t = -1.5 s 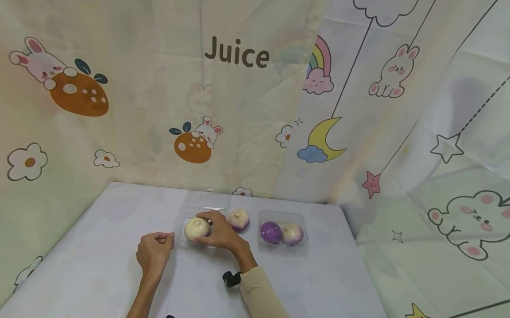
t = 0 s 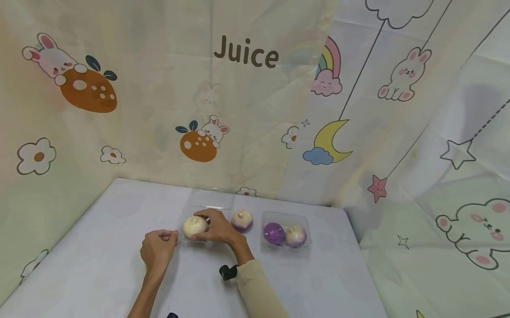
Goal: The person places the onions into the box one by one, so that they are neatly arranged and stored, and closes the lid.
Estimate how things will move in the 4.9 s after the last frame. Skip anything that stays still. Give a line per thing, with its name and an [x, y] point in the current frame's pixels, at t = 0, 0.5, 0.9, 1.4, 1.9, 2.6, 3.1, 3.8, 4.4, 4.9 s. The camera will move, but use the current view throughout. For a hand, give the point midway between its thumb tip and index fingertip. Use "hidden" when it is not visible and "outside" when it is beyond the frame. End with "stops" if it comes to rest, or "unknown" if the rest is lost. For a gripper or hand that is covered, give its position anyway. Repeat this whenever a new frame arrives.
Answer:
right hand: [192, 228] [190, 229] [191, 229] [192, 229] [192, 229] [196, 227] [203, 224] [212, 218] [223, 215] [233, 212]

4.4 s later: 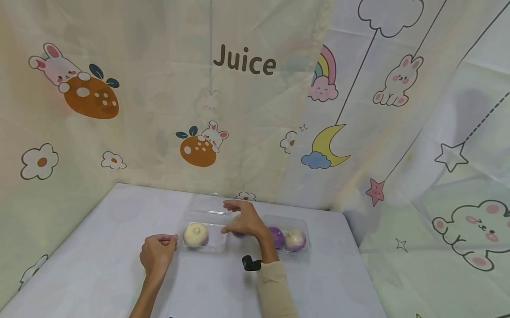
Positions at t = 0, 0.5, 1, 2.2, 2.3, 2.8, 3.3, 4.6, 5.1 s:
purple and white onion: [239, 230] [239, 230] [239, 230] [239, 230] [239, 230] [241, 225] [241, 225] [246, 217] [244, 217]
right hand: [223, 218] [232, 215] [238, 215] [244, 221] [244, 222] [242, 225] [243, 225] [247, 217] [245, 217]

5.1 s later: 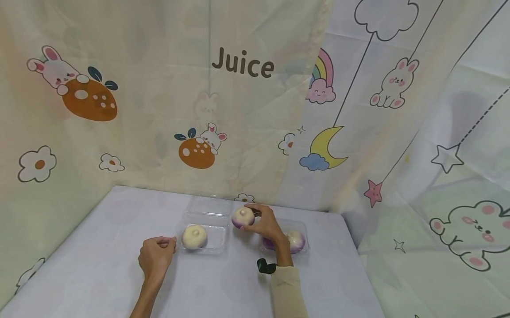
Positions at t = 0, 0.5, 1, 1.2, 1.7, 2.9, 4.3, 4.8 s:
purple and white onion: [243, 218] [242, 219] [241, 220] [240, 221] [237, 222] [229, 226] [225, 227] [223, 227]
right hand: [244, 218] [243, 219] [241, 220] [240, 221] [238, 222] [229, 227] [224, 228] [222, 229]

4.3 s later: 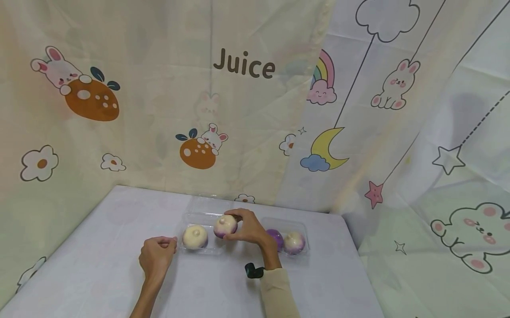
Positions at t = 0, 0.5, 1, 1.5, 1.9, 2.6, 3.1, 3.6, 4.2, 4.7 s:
purple and white onion: [226, 227] [223, 228] [222, 229] [221, 229] [220, 230] [218, 232] stops
right hand: [225, 228] [223, 229] [220, 230] [219, 231] [218, 231] [216, 234] [214, 240] [215, 239] [215, 236] [216, 231]

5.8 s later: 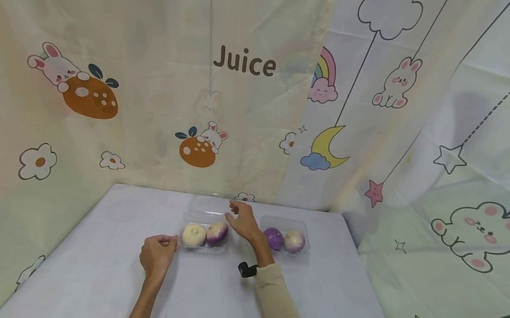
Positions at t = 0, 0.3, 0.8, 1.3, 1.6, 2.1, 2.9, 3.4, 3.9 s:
right hand: [228, 209] [235, 209] [236, 210] [235, 214] [235, 213] [236, 211] [237, 210] [238, 208] [239, 206]

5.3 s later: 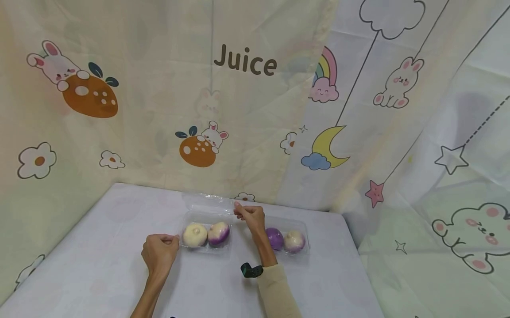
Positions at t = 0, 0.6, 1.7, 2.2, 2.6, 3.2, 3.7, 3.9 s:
clear plastic box's hinged lid: [210, 203] [209, 207] [207, 213] [206, 215] [206, 218] [205, 223] stops
right hand: [236, 209] [236, 212] [235, 215] [235, 218] [234, 220] stops

